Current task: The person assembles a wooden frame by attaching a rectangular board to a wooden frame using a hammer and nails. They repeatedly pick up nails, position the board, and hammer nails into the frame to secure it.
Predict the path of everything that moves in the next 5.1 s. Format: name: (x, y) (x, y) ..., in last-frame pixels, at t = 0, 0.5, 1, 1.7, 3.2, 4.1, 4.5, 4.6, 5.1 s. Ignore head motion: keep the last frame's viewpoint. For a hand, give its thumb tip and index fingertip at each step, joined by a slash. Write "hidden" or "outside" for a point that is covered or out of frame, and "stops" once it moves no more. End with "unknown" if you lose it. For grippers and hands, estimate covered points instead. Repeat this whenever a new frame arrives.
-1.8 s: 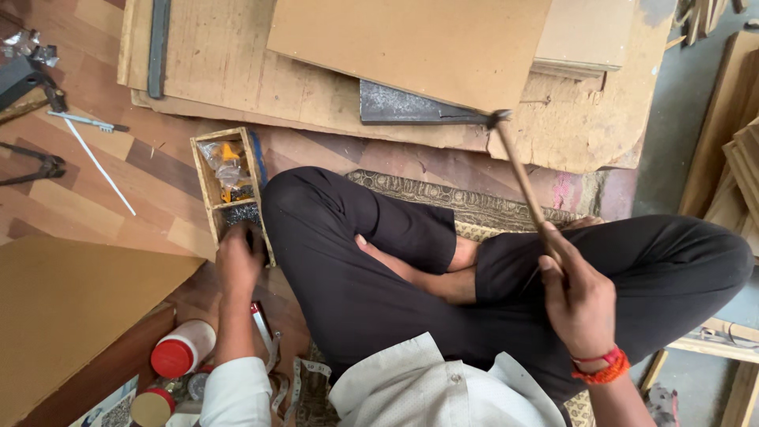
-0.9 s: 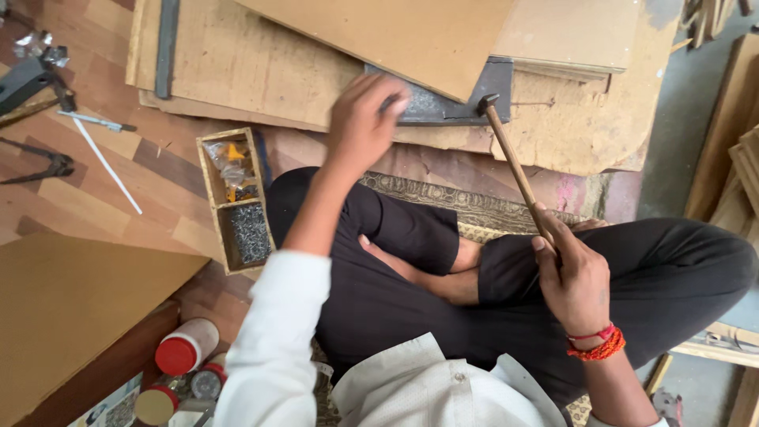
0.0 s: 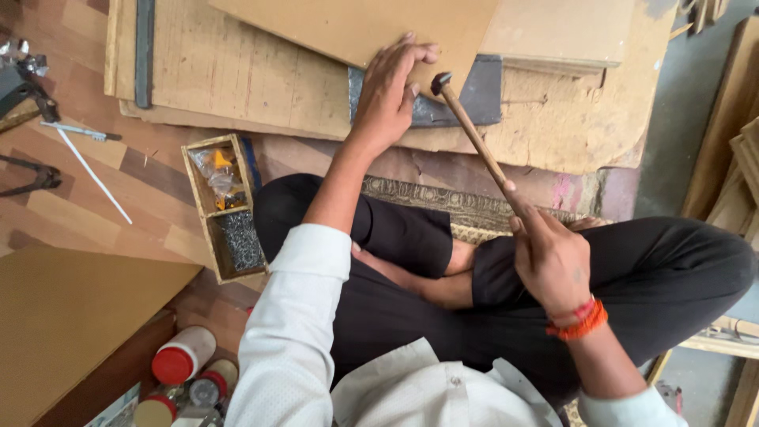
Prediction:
wooden-handled hammer: (484, 154) (597, 167) (468, 242) (459, 291) stops
rectangular brown board with frame: (362, 24) (362, 33) (358, 15) outside hidden hidden hidden outside outside
open rectangular wooden frame: (709, 382) (709, 382) (709, 382) (709, 382) (709, 382) outside outside outside outside
left hand: (411, 84)/(426, 59) (415, 82)/(427, 54) (436, 90)/(436, 46) outside/(223, 3) (521, 292)/(527, 255) (438, 255)/(439, 226) (426, 229)/(426, 204) (443, 216)/(444, 192) outside
right hand: (515, 227)/(513, 197) (542, 230)/(546, 204) (493, 303)/(488, 266) (486, 272)/(487, 246) unknown

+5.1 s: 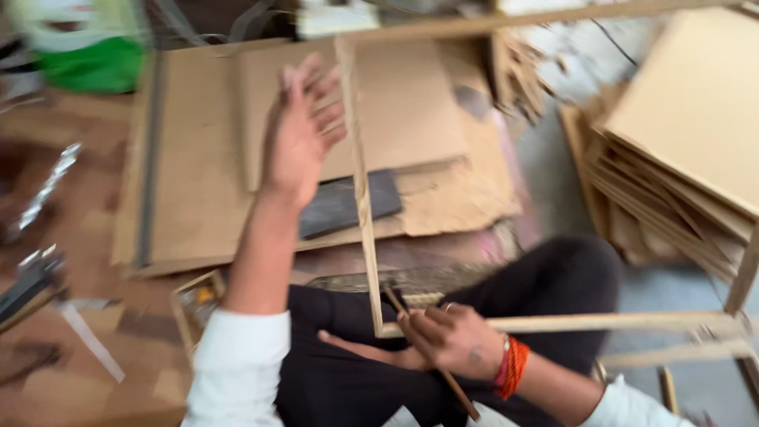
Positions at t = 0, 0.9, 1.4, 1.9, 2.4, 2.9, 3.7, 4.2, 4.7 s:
open rectangular wooden frame: (557, 172) (364, 158) (354, 158) (315, 118) (361, 212) (365, 219) hidden hidden (349, 180)
left hand: (289, 86)/(317, 63) (134, 134)/(145, 117) (116, 164)/(135, 160) (91, 212)/(101, 207) (229, 325)/(219, 312) (232, 316)/(224, 307) (538, 379)/(516, 333) (553, 391)/(529, 335) (426, 283)/(425, 273)
right hand: (416, 342)/(407, 312) (691, 100)/(705, 51) unknown

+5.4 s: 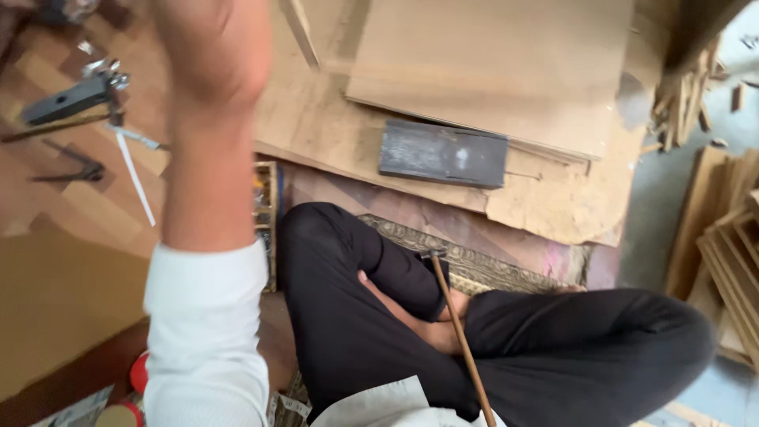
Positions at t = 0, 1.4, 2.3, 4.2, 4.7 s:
wooden-handled hammer: (461, 336) (405, 172) (419, 223) (449, 325) (449, 325)
open rectangular wooden frame: (474, 36) (484, 97) (477, 93) (458, 154) (458, 154)
rectangular brown board: (65, 302) (65, 302) (65, 302) outside (107, 279)
left hand: outside (411, 132)/(407, 124) (399, 122)/(395, 116) outside unknown
right hand: (698, 145)/(719, 114) (458, 229)/(458, 201) (455, 275)/(451, 247) unknown

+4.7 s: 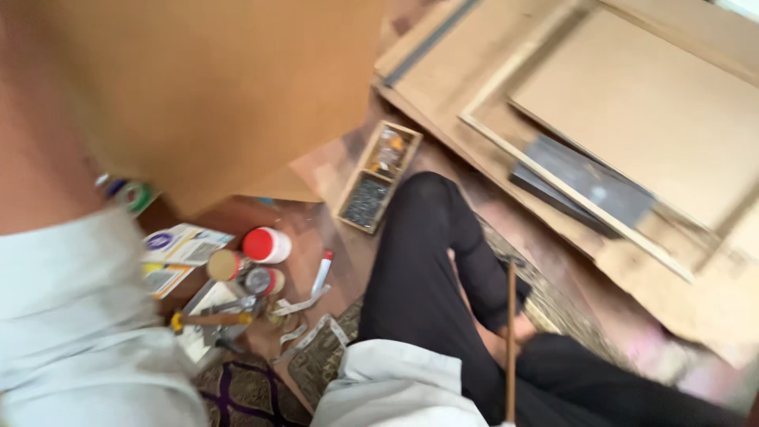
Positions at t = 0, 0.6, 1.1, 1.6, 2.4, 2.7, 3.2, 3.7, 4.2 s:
rectangular brown board: (340, 137) (580, 139) (649, 145) (609, 150) (598, 131) (556, 114) (550, 123) (536, 128) (531, 118)

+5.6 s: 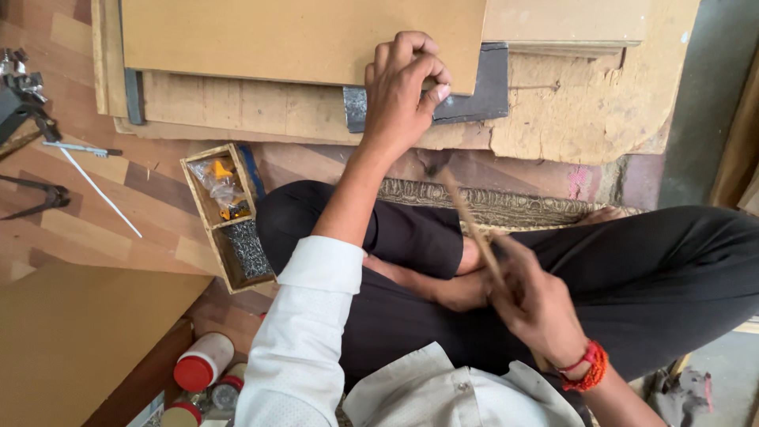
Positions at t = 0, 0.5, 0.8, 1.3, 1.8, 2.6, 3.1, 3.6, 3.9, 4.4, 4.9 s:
wooden-handled hammer: (477, 237) (517, 156) (512, 149) (544, 191) (512, 156) (586, 142) (491, 149) (464, 147) (462, 147) (462, 147) (442, 147)
rectangular brown board: (302, 36) (298, 36) (299, 31) (298, 30) (295, 21) (466, 9) (508, 26) (508, 26) (508, 26) (508, 26) (515, 33)
left hand: (450, 92)/(441, 85) (444, 89)/(439, 82) (423, 87)/(433, 62) (426, 87)/(436, 60) (423, 85)/(434, 53) (326, 105)/(307, 67) (349, 109)/(340, 95) (260, 247)/(256, 237) (258, 244)/(253, 238) (295, 154)/(290, 143) (380, 100)/(370, 96)
right hand: (499, 293)/(504, 236) (543, 238)/(548, 203) (544, 237)/(549, 208) (551, 236)/(552, 204) (541, 241)/(535, 195) (575, 224)/(599, 185) (514, 225)/(519, 187) (489, 220)/(492, 181) (489, 221)/(491, 180) (490, 222)/(492, 183) (490, 226)/(484, 192)

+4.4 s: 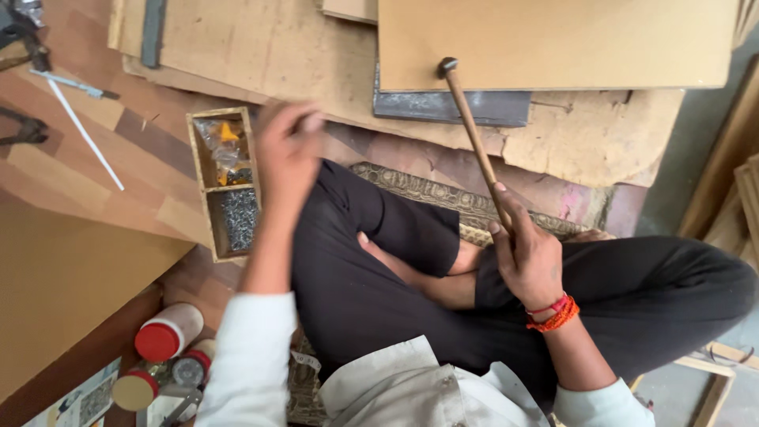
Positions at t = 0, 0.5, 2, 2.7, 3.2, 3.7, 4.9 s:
wooden-handled hammer: (478, 148) (462, 143) (466, 162) (526, 159) (513, 157) (496, 149) (540, 175)
rectangular brown board: (555, 42) (558, 43) (550, 27) (519, 44) (519, 44) (521, 53) (489, 41)
left hand: (314, 127)/(312, 115) (407, 90)/(400, 83) (390, 93)/(392, 75) (251, 229)/(245, 219) (354, 118)/(361, 101) (445, 86)/(439, 81) (393, 79)/(383, 80)
right hand: (494, 224)/(503, 186) (497, 225)/(499, 191) (491, 237)/(490, 197) (529, 237)/(546, 204) (522, 231)/(534, 199) (520, 233)/(525, 198) (539, 254)/(554, 218)

